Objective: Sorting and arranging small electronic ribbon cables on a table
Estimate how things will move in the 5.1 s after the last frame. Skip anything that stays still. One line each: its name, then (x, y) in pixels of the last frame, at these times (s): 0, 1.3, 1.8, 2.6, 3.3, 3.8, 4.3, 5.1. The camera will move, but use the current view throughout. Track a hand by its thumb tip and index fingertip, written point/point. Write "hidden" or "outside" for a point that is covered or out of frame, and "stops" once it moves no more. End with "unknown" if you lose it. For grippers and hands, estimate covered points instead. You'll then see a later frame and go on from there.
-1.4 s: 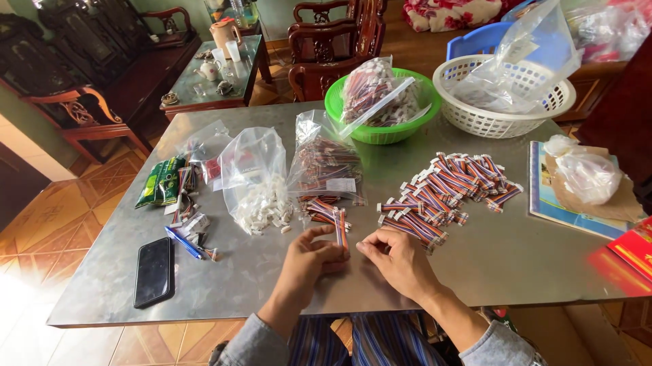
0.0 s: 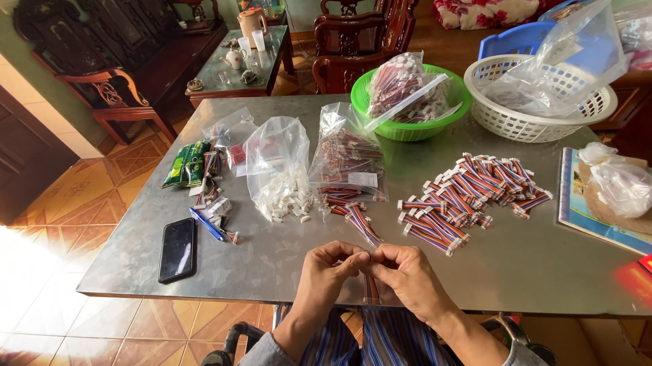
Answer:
multicolored ribbon cable: (371, 283) (380, 247) (377, 251) (375, 251) (374, 261) (373, 263) (371, 264) (377, 260)
small white plastic connector: hidden hidden (345, 239) (363, 250) (365, 255) (360, 254) (362, 258) (367, 259)
left hand: (368, 255)/(366, 259) (306, 219)/(307, 218) (345, 240)/(348, 242) (358, 247)/(364, 243) (362, 252)/(366, 250) (363, 258)/(364, 254) (358, 257)/(362, 258) (363, 261)/(366, 254)
right hand: (360, 263)/(356, 269) (377, 248)/(377, 258) (375, 251)/(372, 256) (374, 255)/(371, 259) (375, 257)/(376, 272) (372, 258)/(376, 276) (365, 261)/(375, 279) (381, 260)/(386, 273)

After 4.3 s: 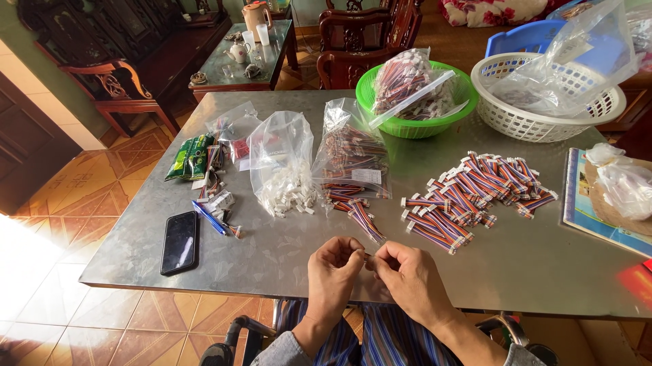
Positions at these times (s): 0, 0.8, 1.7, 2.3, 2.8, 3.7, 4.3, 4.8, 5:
right hand: (367, 258)/(376, 276) (383, 258)/(388, 271) (377, 257)/(382, 267) (378, 256)/(390, 272) (380, 254)/(392, 265) (377, 257)/(379, 266) stops

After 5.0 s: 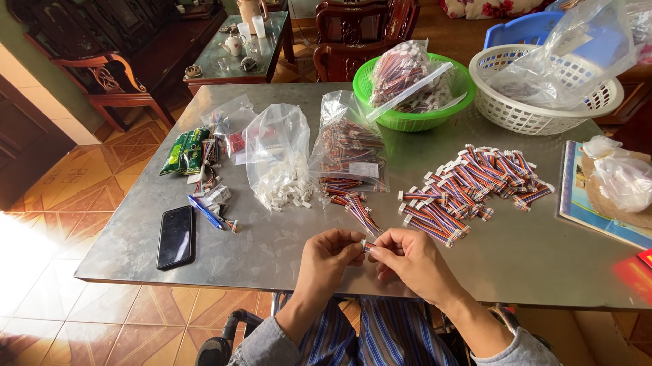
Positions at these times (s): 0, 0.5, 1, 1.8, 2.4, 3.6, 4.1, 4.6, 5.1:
multicolored ribbon cable: (374, 247) (373, 249) (371, 256) (370, 253) (403, 236) hidden hidden hidden hidden
multicolored ribbon cable: (362, 216) (362, 216) (362, 216) (362, 216) (362, 216) (370, 242) (371, 257) (377, 275) (375, 257)
left hand: (361, 244)/(364, 239) (355, 239)/(365, 242) (364, 245)/(366, 257) (359, 239)/(360, 254) (351, 200)/(356, 199) (368, 254)/(371, 259) (367, 262)/(370, 260) (372, 250)/(371, 251) (367, 239)/(368, 242)
right hand: (371, 249)/(373, 258) (368, 251)/(370, 260) (367, 251)/(366, 259) (364, 251)/(370, 265) (388, 238)/(391, 229) (363, 249)/(361, 249) (363, 248)/(364, 253) (366, 258)/(377, 272) (369, 246)/(369, 254)

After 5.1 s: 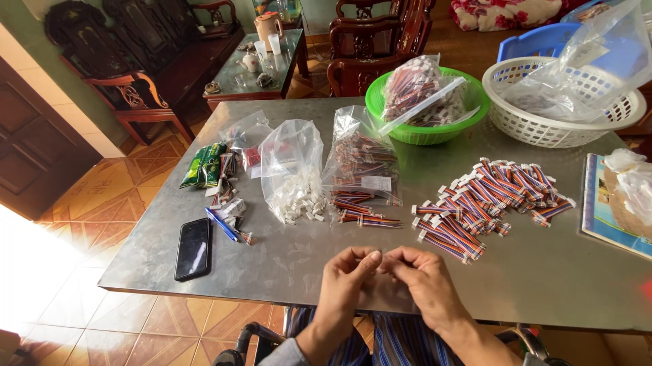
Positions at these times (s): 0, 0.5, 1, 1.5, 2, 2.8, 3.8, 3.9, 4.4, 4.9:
multicolored ribbon cable: (387, 272) (392, 253) (389, 254) (387, 257) (387, 257) (391, 266) (390, 262) (389, 264) (386, 264) (383, 266)
left hand: (379, 255)/(380, 258) (318, 216)/(317, 220) (360, 249)/(362, 246) (368, 251)/(376, 242) (370, 253)/(378, 243) (375, 267)/(383, 253) (375, 259)/(381, 251) (373, 259)/(380, 252) (373, 261)/(381, 255) (371, 254)/(375, 267)
right hand: (381, 261)/(381, 270) (391, 253)/(390, 264) (388, 255)/(392, 268) (386, 258)/(383, 264) (386, 259)/(385, 268) (391, 267)/(396, 280) (386, 265)/(390, 279) (383, 268)/(386, 280) (382, 268)/(384, 281) (378, 264)/(381, 273)

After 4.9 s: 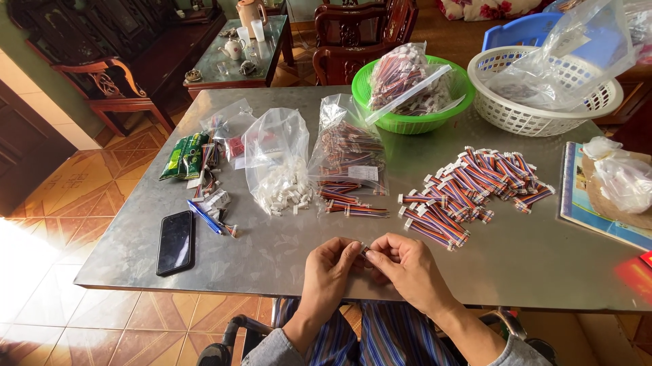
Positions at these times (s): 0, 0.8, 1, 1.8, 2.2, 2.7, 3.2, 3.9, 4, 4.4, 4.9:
multicolored ribbon cable: (372, 255) (372, 254) (373, 254) (424, 226) hidden hidden hidden hidden hidden hidden hidden
multicolored ribbon cable: (367, 211) (367, 211) (367, 211) (359, 207) (375, 226) (377, 249) (379, 257) (384, 274) (379, 259) (382, 238) (379, 241)
left hand: (360, 244)/(363, 256) (360, 242)/(361, 257) (365, 246)/(366, 259) (349, 200)/(352, 203) (378, 245)/(380, 249) (374, 266)/(373, 273) (368, 277)/(374, 282) (373, 245)/(368, 253) (366, 240)/(365, 249) (336, 224)/(322, 217) (298, 215)/(293, 215)
right hand: (367, 253)/(369, 262) (366, 255)/(370, 269) (365, 254)/(369, 268) (409, 228)/(416, 224) (373, 241)/(371, 243) (369, 253)/(368, 252) (371, 249)/(374, 255) (367, 257)/(376, 270) (365, 251)/(366, 261) (380, 242)/(378, 248) (379, 243)/(385, 257)

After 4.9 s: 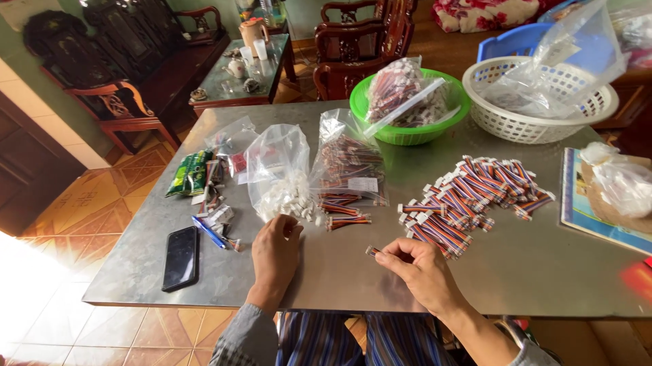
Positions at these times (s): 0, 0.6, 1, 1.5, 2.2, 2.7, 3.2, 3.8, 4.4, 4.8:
multicolored ribbon cable: (378, 253) (376, 257) (377, 257) (377, 266) (378, 263) (377, 263) (378, 263) (372, 266) stops
left hand: (299, 229)/(294, 229) (358, 250)/(365, 245) (361, 253)/(367, 248) (366, 263)/(371, 254) (364, 264)/(370, 257) (366, 261)/(372, 255) (368, 263)/(372, 254) (360, 253)/(365, 267) (364, 254)/(367, 269) (367, 255)/(368, 269)
right hand: (379, 255)/(385, 269) (377, 259)/(373, 266) (377, 260)/(375, 266) (379, 265)/(382, 281) (376, 265)/(378, 274) (376, 262)/(378, 274) (375, 268)/(382, 278) (368, 265)/(370, 271) (370, 268)/(373, 275) (370, 264)/(375, 278)

